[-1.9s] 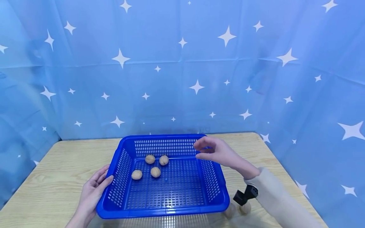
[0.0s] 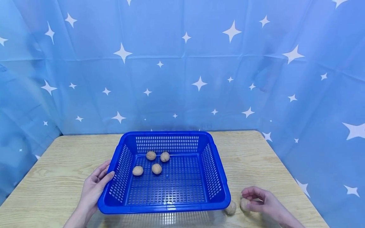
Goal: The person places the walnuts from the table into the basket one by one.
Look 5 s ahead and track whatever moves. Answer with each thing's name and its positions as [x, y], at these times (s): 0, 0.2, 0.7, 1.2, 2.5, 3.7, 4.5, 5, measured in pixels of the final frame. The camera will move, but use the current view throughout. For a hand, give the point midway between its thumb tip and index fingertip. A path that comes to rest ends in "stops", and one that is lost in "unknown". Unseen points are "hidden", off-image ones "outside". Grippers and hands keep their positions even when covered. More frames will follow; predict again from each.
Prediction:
light brown walnut: [245, 205] [245, 204] [245, 204] [246, 187] [205, 152] [173, 161] [169, 169] [170, 170]
right hand: [250, 200] [249, 201] [247, 202] [248, 186] [208, 151] [176, 162] [172, 170] [173, 172]

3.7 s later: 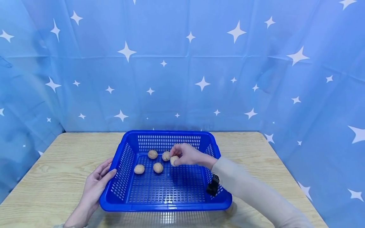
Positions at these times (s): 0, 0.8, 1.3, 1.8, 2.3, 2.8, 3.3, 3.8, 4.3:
light brown walnut: [175, 161] [170, 168] [172, 170] stops
right hand: [177, 162] [173, 169] [174, 172] [176, 159] [199, 150] [223, 162] [239, 180] [232, 202] [231, 207]

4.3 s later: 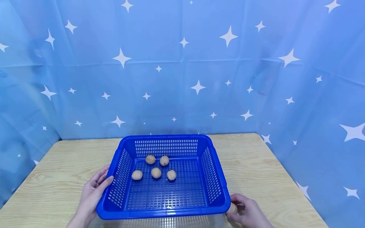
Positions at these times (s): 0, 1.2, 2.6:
light brown walnut: [232, 209] [211, 165] hidden
right hand: [230, 209] [213, 165] unknown

